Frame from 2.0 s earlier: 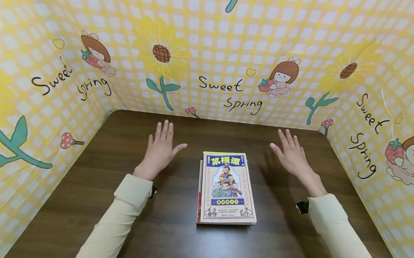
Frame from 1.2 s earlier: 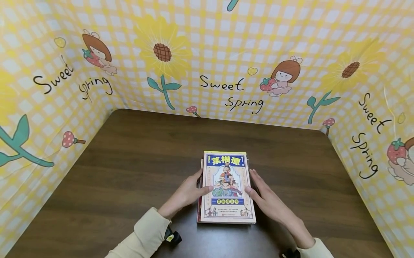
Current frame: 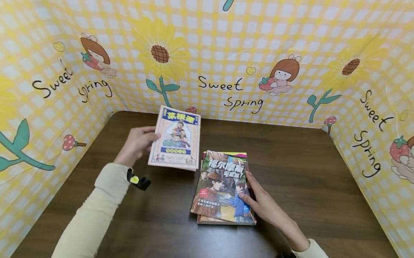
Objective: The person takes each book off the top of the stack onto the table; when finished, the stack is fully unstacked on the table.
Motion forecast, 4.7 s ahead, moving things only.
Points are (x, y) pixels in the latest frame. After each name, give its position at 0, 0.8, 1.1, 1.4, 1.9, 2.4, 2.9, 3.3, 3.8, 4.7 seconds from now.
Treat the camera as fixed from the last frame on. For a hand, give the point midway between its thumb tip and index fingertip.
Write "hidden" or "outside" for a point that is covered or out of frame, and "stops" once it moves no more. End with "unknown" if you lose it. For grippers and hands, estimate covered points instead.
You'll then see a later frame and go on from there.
cream book with blue and yellow title: (177, 137) (168, 133) stops
green Sherlock Holmes book: (222, 186) (222, 186) (222, 186) (222, 186) (222, 186) (222, 186) (221, 186) (220, 183) (221, 177) (217, 146)
left hand: (154, 132) (147, 129) (149, 131) (166, 139) (195, 170) (197, 174) (196, 173) (196, 172) (198, 165) (194, 138)

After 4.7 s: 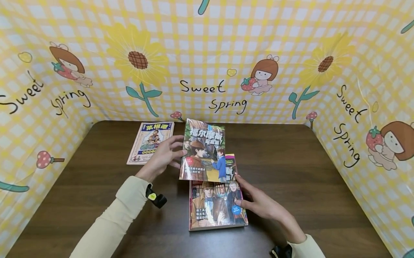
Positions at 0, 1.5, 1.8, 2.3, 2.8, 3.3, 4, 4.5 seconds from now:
green Sherlock Holmes book: (204, 150) (188, 134) (189, 139) (190, 140) stops
left hand: (180, 144) (168, 129) (168, 132) (169, 136) (172, 138) (183, 145) (179, 149) (180, 151)

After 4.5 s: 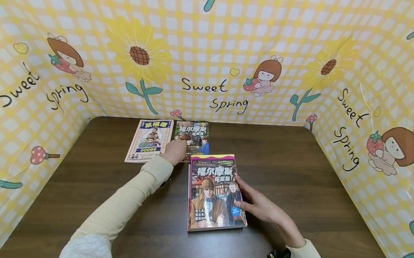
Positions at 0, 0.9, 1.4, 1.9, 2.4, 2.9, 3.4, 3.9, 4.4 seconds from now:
dark Sherlock Holmes book: (217, 193) (217, 193) (216, 191) (218, 191) (223, 191) (225, 191) (227, 190) (234, 178) (243, 146)
left hand: (179, 150) (186, 168) (195, 210) (193, 207) (191, 210) stops

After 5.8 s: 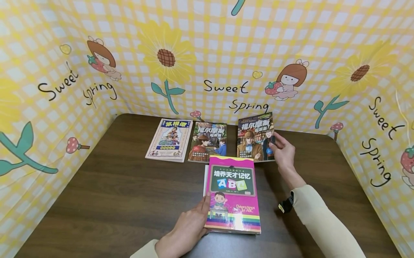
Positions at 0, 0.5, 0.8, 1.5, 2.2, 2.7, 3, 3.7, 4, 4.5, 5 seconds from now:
dark Sherlock Holmes book: (256, 138) (245, 144) stops
right hand: (263, 137) (252, 145) (251, 149) (249, 162) (238, 182) (238, 184) (237, 184) (238, 193) stops

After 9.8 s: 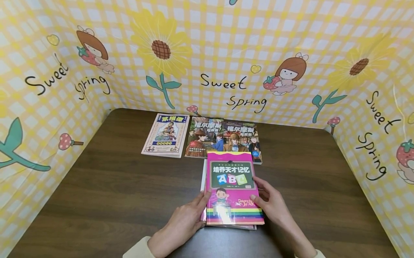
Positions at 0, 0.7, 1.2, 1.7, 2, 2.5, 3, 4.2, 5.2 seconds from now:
pink ABC book: (233, 186) (254, 181) (285, 157) (288, 146) (283, 144) (280, 145) stops
right hand: (243, 185) (267, 175) (298, 153) (298, 143) (293, 140) (289, 145) (292, 146) (247, 179) (248, 181)

